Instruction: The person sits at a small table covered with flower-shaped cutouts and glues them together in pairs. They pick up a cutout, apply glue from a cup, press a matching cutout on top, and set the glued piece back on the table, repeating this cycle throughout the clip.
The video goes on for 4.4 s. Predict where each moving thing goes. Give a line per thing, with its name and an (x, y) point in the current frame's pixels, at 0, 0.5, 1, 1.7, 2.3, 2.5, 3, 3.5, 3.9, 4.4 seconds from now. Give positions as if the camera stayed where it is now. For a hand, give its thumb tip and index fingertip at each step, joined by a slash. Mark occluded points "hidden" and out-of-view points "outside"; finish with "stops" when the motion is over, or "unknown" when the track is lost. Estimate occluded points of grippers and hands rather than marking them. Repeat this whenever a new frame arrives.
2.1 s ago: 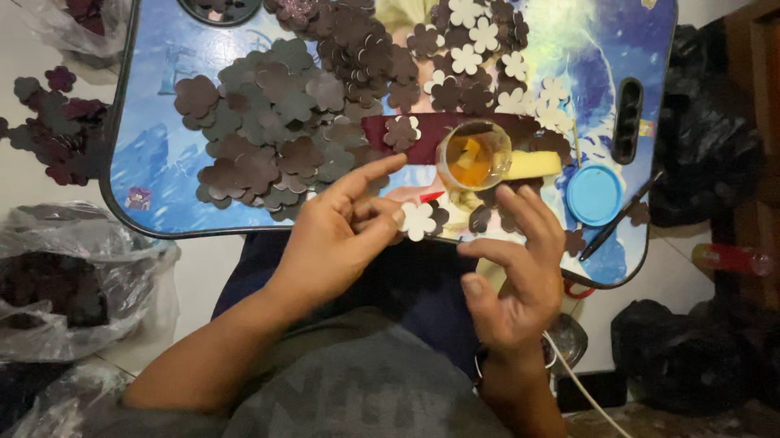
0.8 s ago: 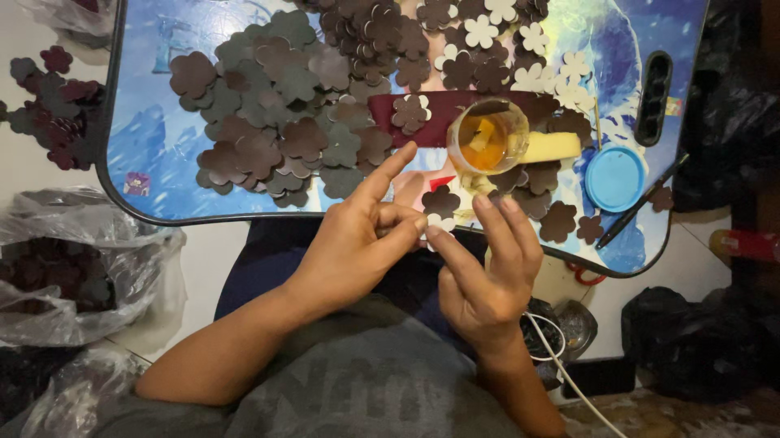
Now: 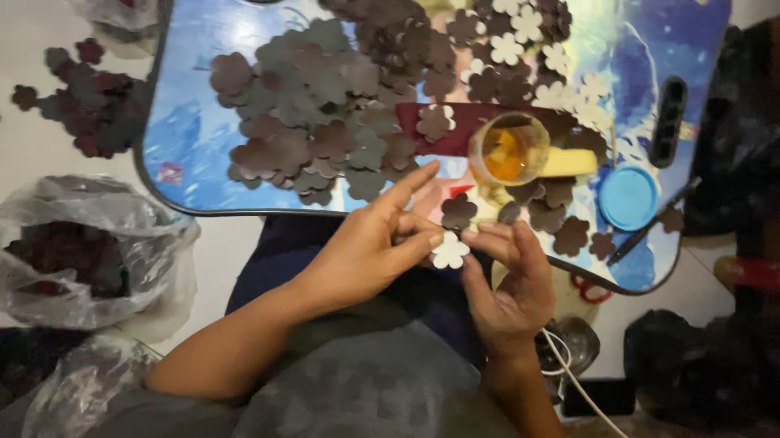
small brown flower cutout with white back: (450, 251) (465, 238) (464, 234) (407, 249) (401, 212) (418, 224) (436, 255) (406, 243) (389, 210) (394, 208)
left hand: (434, 240)/(433, 164) (356, 167)/(362, 142) (341, 150)/(335, 118) (369, 174)/(371, 163) (315, 123)/(301, 99) (361, 164)/(361, 130) (391, 208)/(392, 198) (390, 196)/(395, 162) (374, 188)/(386, 156) (367, 169)/(361, 124)
right hand: (464, 255)/(523, 218) (485, 249)/(551, 212) (481, 246)/(540, 208) (423, 250)/(445, 199) (413, 211)/(443, 138) (438, 219)/(492, 158) (453, 258)/(510, 207) (422, 245)/(460, 190) (402, 204)/(413, 145) (407, 205)/(429, 131)

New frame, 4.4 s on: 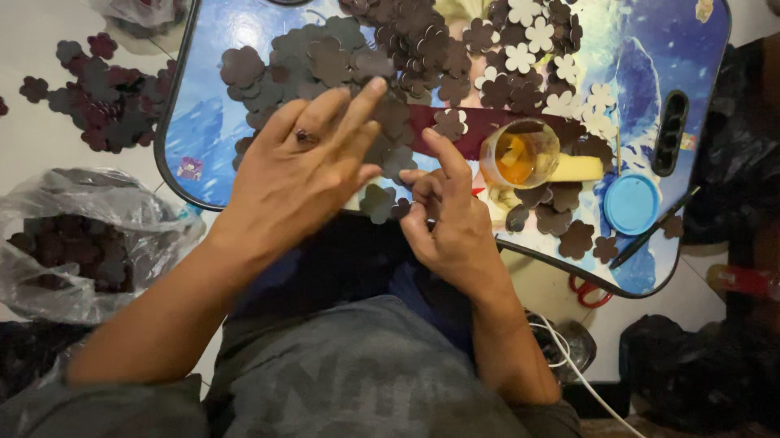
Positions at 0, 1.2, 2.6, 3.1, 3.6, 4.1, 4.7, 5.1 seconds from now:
small brown flower cutout with white back: (401, 209) (474, 252) (429, 249) (427, 252) (434, 254) (430, 254) (429, 254) (435, 256)
large dark brown flower cutout: (378, 203) (428, 242) (427, 246) (425, 250) (432, 251) (430, 251) (429, 251) (435, 253)
left hand: (376, 170)/(372, 126) (406, 231)/(422, 195) (422, 254)/(402, 185) (417, 252)/(399, 181) (420, 249)/(410, 186) (423, 258)/(408, 189) (420, 255)/(401, 187) (425, 264)/(414, 186)
right hand: (413, 206)/(438, 134) (497, 249)/(569, 193) (447, 251)/(519, 197) (471, 260)/(542, 204) (437, 285)/(548, 234) (435, 278)/(509, 233) (433, 279)/(514, 229) (452, 274)/(520, 209)

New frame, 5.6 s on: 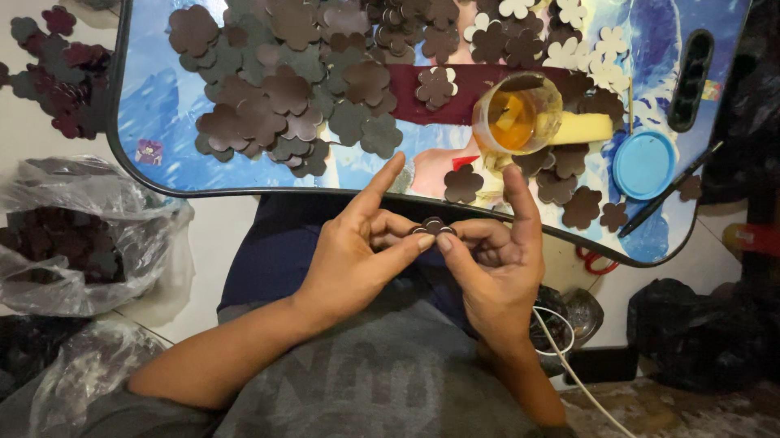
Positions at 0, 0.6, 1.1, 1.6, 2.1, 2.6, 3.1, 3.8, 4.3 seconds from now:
left hand: (425, 242)/(396, 157) (421, 238)/(395, 153) (425, 237)/(395, 150) (401, 214)/(397, 160) (422, 241)/(404, 163) (424, 244)/(408, 164) (423, 237)/(407, 160) (422, 242)/(399, 155) (404, 220)/(397, 159)
right hand: (447, 241)/(515, 172) (442, 245)/(517, 171) (446, 240)/(509, 172) (451, 236)/(511, 168) (471, 225)/(520, 168) (460, 239)/(513, 174) (451, 240)/(513, 172) (450, 239)/(514, 170) (459, 239)/(525, 171)

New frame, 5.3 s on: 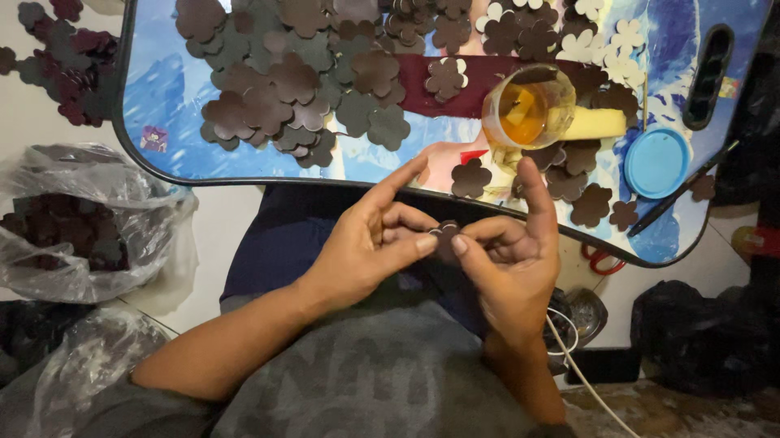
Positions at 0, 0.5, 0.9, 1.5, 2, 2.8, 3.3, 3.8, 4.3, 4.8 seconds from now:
small brown flower cutout with white back: (446, 240) (448, 244) (449, 221) (458, 223) (451, 200) hidden hidden hidden hidden hidden
large dark brown flower cutout: (446, 237) (448, 242) (449, 220) (458, 222) (451, 198) hidden hidden hidden hidden hidden
small brown flower cutout with white back: (444, 79) (444, 79) (444, 79) (444, 79) (444, 79) (444, 79) (444, 79) (437, 85) (437, 88) (440, 131)
left hand: (431, 250)/(421, 160) (430, 251)/(428, 161) (430, 228)/(418, 148) (437, 222)/(435, 156) (427, 208)/(420, 144) (403, 46)/outside (439, 84)/(437, 62) (425, 105)/(422, 67) (435, 103)/(438, 69) (432, 97)/(434, 82)
right hand: (460, 242)/(528, 170) (468, 245)/(521, 163) (467, 232)/(532, 153) (475, 235)/(554, 155) (488, 224)/(559, 158) (492, 225)/(559, 165) (510, 156)/(544, 125) (467, 130)/(507, 109) (465, 131)/(504, 110) (467, 155)/(513, 141)

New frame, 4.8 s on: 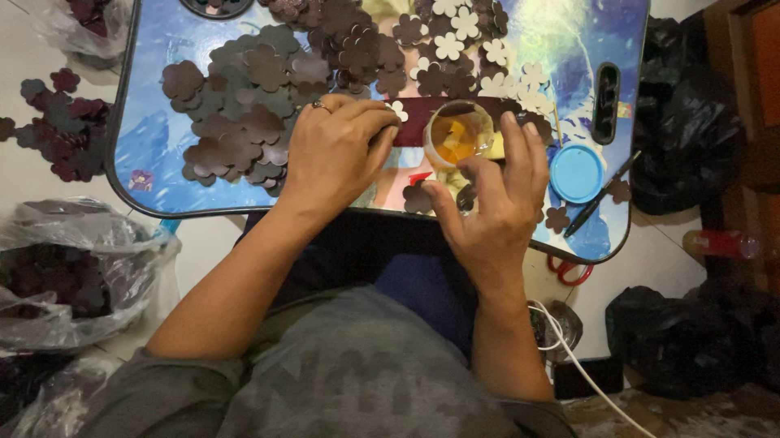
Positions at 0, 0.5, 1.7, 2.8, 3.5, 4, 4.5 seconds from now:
small brown flower cutout with white back: (390, 156) (393, 198) (397, 235) (409, 255) (427, 230) (437, 233) (408, 235)
large dark brown flower cutout: (347, 158) (347, 158) (347, 158) (347, 158) (358, 201) (398, 230) (403, 234)
left hand: (392, 134)/(392, 121) (378, 184)/(377, 136) (394, 220)/(371, 142) (416, 238)/(422, 212) (362, 228)/(374, 205) (382, 224)/(398, 195) (388, 232)/(388, 182)
right hand: (427, 181)/(466, 165) (482, 252)/(476, 226) (430, 248)/(414, 222) (430, 256)/(462, 206) (448, 238)/(492, 190) (463, 236)/(497, 184) (436, 237)/(465, 186)

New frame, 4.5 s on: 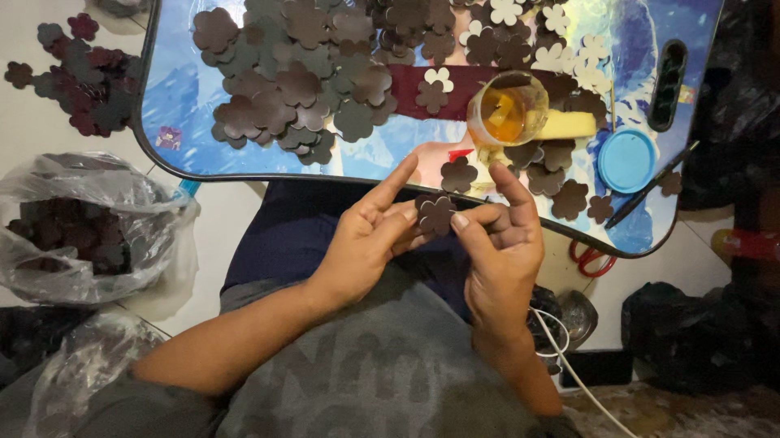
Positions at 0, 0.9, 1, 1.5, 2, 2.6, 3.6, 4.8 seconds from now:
small brown flower cutout with white back: (436, 215) (428, 213) (427, 208) (424, 211) (424, 212) (430, 220) (409, 139) hidden
large dark brown flower cutout: (433, 214) (426, 211) (426, 206) (423, 208) (423, 209) (429, 217) (409, 137) hidden
left hand: (411, 211)/(413, 158) (409, 210)/(396, 158) (418, 215)/(397, 156) (415, 211)/(393, 152) (417, 214)/(393, 150) (414, 219)/(402, 158) (402, 152)/(376, 56) (426, 114)/(424, 101)
right hand: (461, 219)/(496, 168) (447, 214)/(494, 163) (447, 215)/(493, 165) (464, 216)/(513, 168) (443, 220)/(491, 164) (448, 221)/(486, 161) (450, 232)/(496, 171) (471, 154)/(508, 147)

